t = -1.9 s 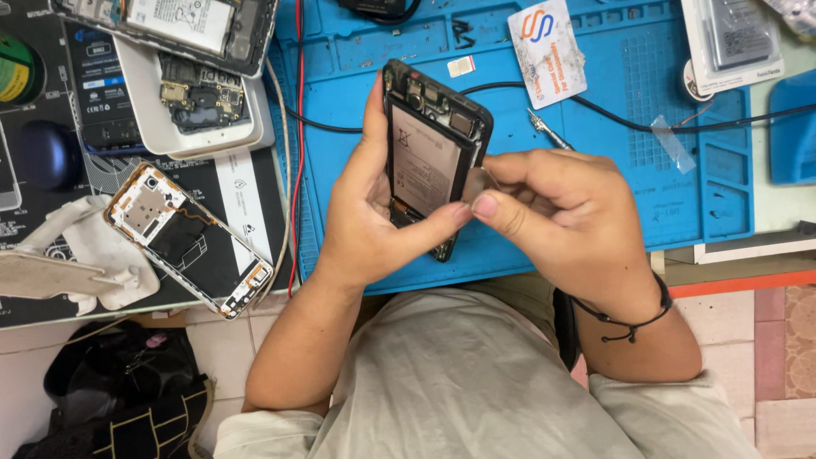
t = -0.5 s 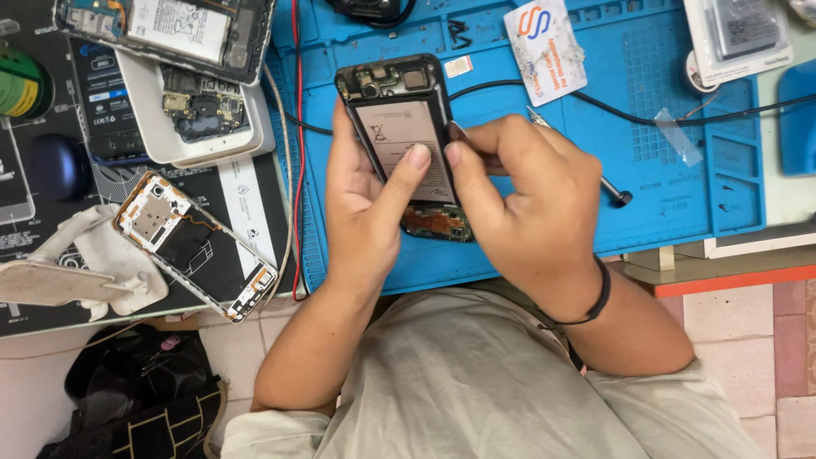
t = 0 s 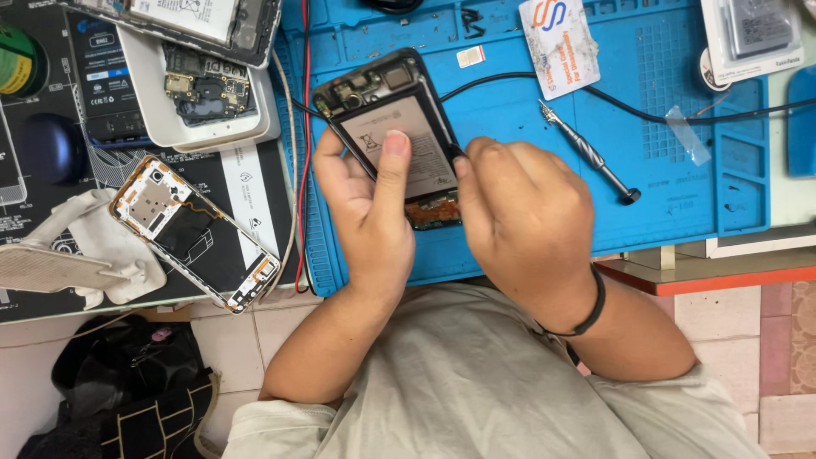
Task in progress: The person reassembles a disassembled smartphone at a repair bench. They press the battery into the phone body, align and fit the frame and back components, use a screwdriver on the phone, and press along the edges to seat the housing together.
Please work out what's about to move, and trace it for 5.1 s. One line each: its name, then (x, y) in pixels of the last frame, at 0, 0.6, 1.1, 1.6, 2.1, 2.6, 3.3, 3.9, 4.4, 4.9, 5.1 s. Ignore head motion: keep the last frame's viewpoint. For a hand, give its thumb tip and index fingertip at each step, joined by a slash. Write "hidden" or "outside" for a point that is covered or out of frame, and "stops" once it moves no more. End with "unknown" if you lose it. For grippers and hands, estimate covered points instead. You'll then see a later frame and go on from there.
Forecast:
opened black smartphone: (396, 144) (402, 147) (405, 137) (412, 170) (418, 183) (437, 206) (422, 176) (376, 166) (402, 196) (415, 193) (411, 199)
thin metal pry blade: (456, 152) (463, 149) (462, 127) (487, 150) (467, 145) (490, 165) (490, 128) hidden hidden hidden hidden
green spray can with red straw: (15, 59) (15, 59) (15, 59) (15, 59) (15, 59) (15, 59) (15, 59) (15, 59) (15, 59) (227, 101) (327, 121)
left hand: (398, 149)/(364, 120) (402, 150)/(367, 129) (407, 137)/(375, 115) (418, 158)/(414, 127) (442, 179)/(437, 151) (461, 207)/(443, 184) (457, 170)/(403, 124) (405, 211)/(365, 127) (380, 173)/(392, 135) (398, 157)/(401, 117) (389, 164)/(396, 138)
right hand: (463, 159)/(471, 152) (477, 169)/(475, 147) (473, 141)/(482, 140) (494, 152)/(508, 143) (473, 154)/(491, 146) (497, 182)/(507, 169) (499, 151)/(489, 120) (431, 211)/(412, 149) (192, 113)/(125, 24) unknown

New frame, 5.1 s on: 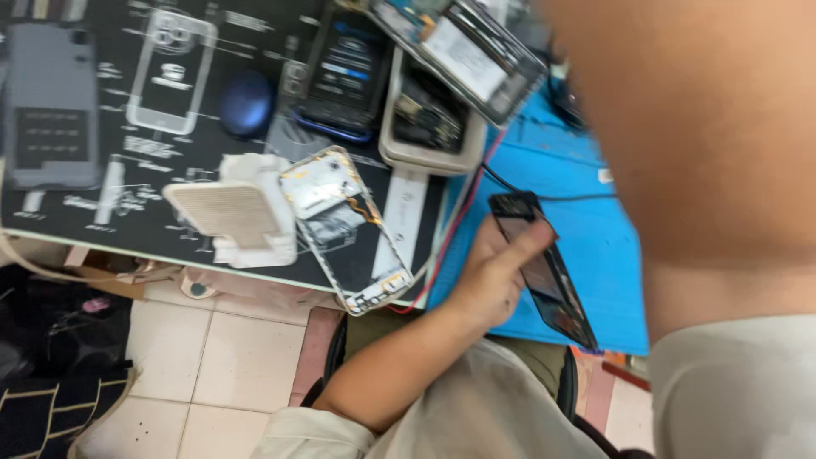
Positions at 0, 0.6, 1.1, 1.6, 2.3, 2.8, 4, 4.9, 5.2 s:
opened black smartphone: (541, 268) (533, 235) (529, 229) (525, 227) (527, 226) (527, 227) (520, 246) (587, 258) (594, 255)
thin metal pry blade: hidden (530, 188) (534, 174) (537, 174) (542, 174) (545, 176) (520, 196) (658, 244) (666, 246)
green spray can with red straw: (499, 172) (791, 348) (609, 320) (603, 303) (614, 307) (624, 313) (812, 229) outside outside
left hand: (538, 234)/(540, 214) (521, 195)/(519, 191) (528, 183)/(523, 172) (533, 183)/(526, 172) (537, 184)/(534, 175) (541, 186)/(536, 176) (516, 204)/(508, 188) (644, 258)/(591, 225) (656, 267)/(583, 221)

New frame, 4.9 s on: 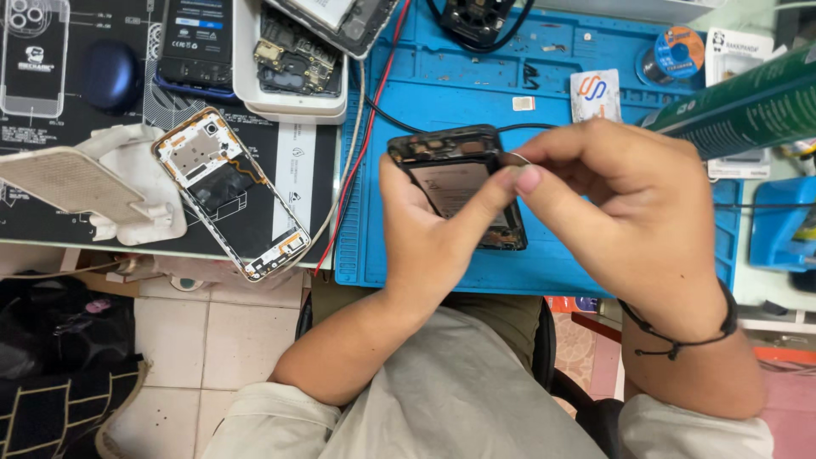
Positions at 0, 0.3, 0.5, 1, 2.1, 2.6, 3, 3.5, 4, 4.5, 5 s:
opened black smartphone: (459, 189) (470, 185) (475, 187) (473, 186) (453, 195) (434, 194) (431, 199) (416, 197) (415, 202) (414, 207) (412, 212)
thin metal pry blade: (515, 159) (531, 162) (532, 169) (536, 175) (495, 194) (485, 201) (473, 198) (462, 222) (453, 243) (458, 231) (465, 229)
left hand: (512, 179)/(464, 152) (532, 189)/(458, 150) (531, 195)/(459, 158) (535, 199)/(466, 159) (509, 227)/(458, 141) (483, 233)/(428, 167) (480, 241)/(420, 176) (416, 200)/(395, 177) (371, 192)/(367, 188) (412, 217)/(375, 199) (425, 232)/(373, 203)
right hand: (514, 167)/(520, 150) (545, 171)/(550, 164) (539, 166)/(552, 161) (552, 185)/(556, 177) (520, 198)/(526, 198) (495, 216)/(509, 205) (491, 214)/(496, 207) (470, 239)/(485, 225) (459, 251)/(478, 240) (457, 236)/(470, 225) (474, 232)/(492, 224)

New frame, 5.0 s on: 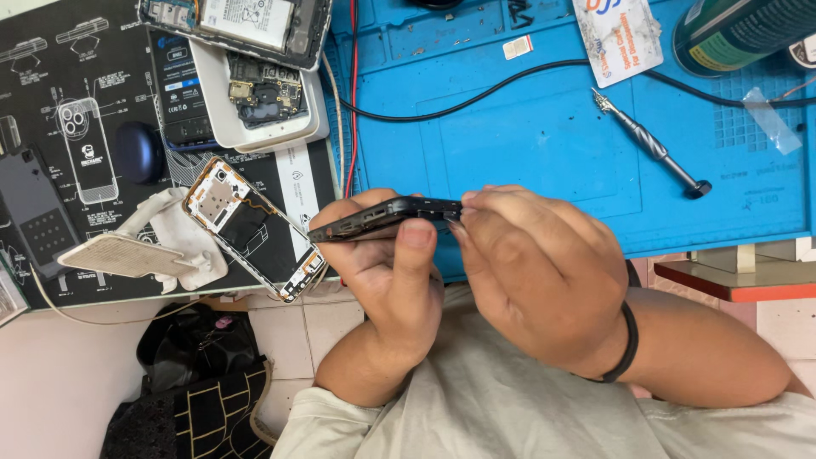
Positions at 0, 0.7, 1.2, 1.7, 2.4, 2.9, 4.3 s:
opened black smartphone: (398, 217) (391, 222) (384, 217) (412, 212) (398, 212) (395, 214) (390, 194)
thin metal pry blade: (453, 224) (459, 231) (450, 229) hidden hidden hidden (420, 215)
left hand: (418, 233)/(366, 212) (434, 236)/(376, 208) (415, 224)/(365, 204) (400, 201)/(368, 179) (405, 223)/(374, 185) (361, 218)/(369, 188) (340, 183)/(361, 182)
right hand: (468, 223)/(479, 214) (473, 255)/(482, 236) (453, 250)/(473, 232) (446, 232)/(437, 206) (451, 240)/(442, 211) (438, 239)/(432, 214) (434, 227)/(435, 213)

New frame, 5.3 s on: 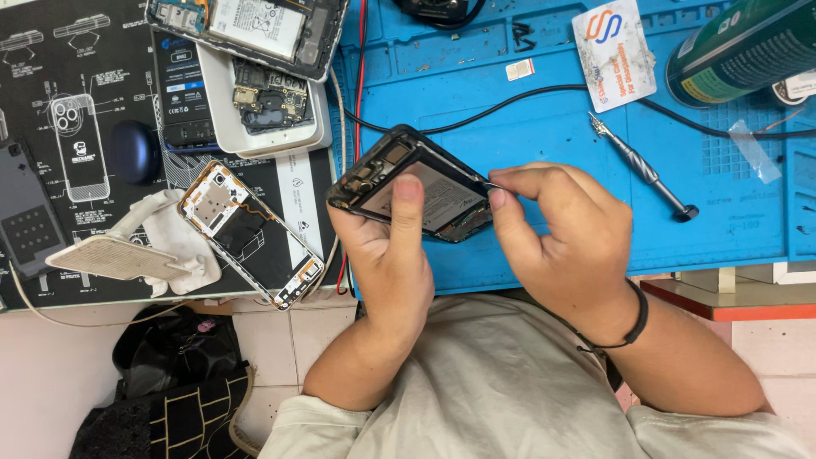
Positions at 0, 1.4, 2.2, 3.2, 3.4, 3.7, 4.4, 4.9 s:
opened black smartphone: (421, 189) (427, 202) (418, 196) (448, 188) (445, 183) (440, 167) (449, 195) (448, 199)
thin metal pry blade: (491, 186) (491, 214) (476, 218) hidden hidden hidden hidden hidden
left hand: (406, 188)/(379, 168) (428, 187)/(384, 149) (443, 182)/(380, 142) (414, 160)/(410, 115) (428, 152)/(421, 128) (419, 155)/(359, 97) (459, 210)/(402, 157) (450, 215)/(391, 138)
right hand: (500, 189)/(505, 183) (510, 232)/(485, 195) (489, 251)/(474, 196) (469, 218)/(472, 193) (470, 213)/(470, 188) (469, 185)/(463, 158) (496, 246)/(500, 201) (496, 239)/(500, 213)

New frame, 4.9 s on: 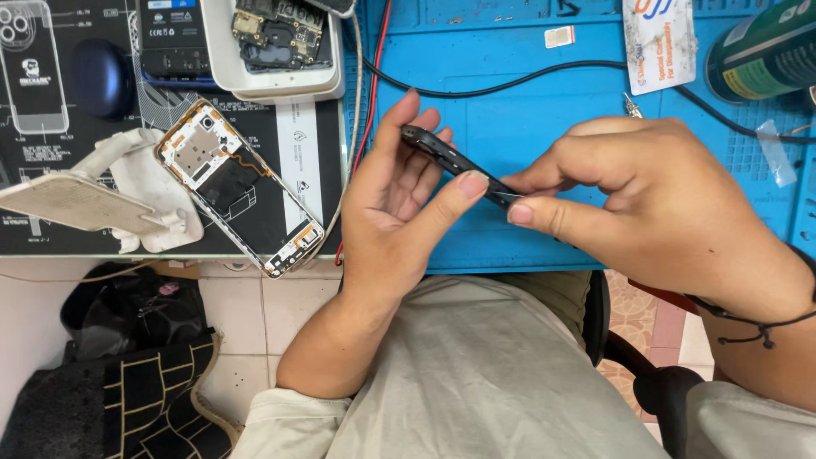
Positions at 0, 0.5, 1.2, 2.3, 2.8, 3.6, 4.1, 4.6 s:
opened black smartphone: (472, 172) (469, 174) (463, 177) (459, 204) (496, 179) (496, 192) (502, 196) (511, 199)
green spray can with red straw: (765, 54) (765, 54) (765, 54) (765, 54) outside (769, 284) (654, 325) (646, 311)
left hand: (472, 189)/(413, 98) (458, 187)/(405, 99) (450, 185)/(400, 105) (449, 195)/(384, 125) (516, 201)/(426, 98) (530, 204)/(432, 148) (544, 209)/(437, 149) (565, 211)/(450, 157)
right hand: (521, 219)/(527, 192) (512, 207)/(528, 197) (499, 204)/(515, 193) (738, 121)/outside (737, 82)/(795, 15) (678, 302)/(701, 250) (598, 339)/(613, 277) (603, 327)/(601, 277)

